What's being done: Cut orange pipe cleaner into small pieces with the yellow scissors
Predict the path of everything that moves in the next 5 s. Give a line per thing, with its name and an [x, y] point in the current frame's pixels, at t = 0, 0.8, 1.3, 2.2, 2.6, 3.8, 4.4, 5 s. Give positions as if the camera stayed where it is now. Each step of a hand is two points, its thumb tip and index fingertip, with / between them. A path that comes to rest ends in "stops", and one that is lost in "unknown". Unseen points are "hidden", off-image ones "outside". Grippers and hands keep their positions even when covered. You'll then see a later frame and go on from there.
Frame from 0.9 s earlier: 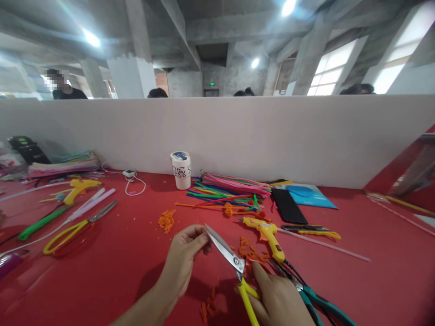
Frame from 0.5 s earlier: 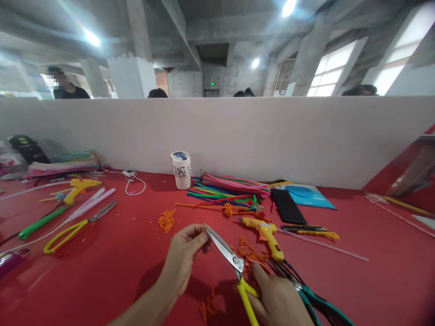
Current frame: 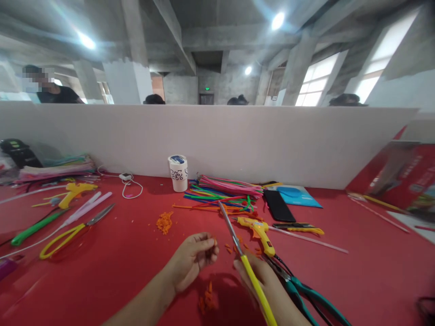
yellow-handled scissors: [242, 255] [259, 258] [257, 248] [255, 251] [254, 253] [249, 251] [242, 260] [243, 264]
small orange pipe cleaner piece: [215, 244] [236, 275] hidden hidden hidden hidden hidden hidden
left hand: [216, 243]/[215, 245] [237, 275]/[236, 282] [214, 256]/[214, 258] [213, 257]/[217, 257] [212, 279]/[214, 290] [206, 273]/[210, 279] [210, 297]/[216, 302] [229, 267]/[227, 260]
right hand: [233, 262]/[240, 274] [242, 261]/[241, 271] [245, 258]/[252, 267] [246, 261]/[253, 268] [245, 261]/[254, 270] [244, 265]/[244, 265] [240, 277]/[245, 274] [229, 278]/[234, 276]

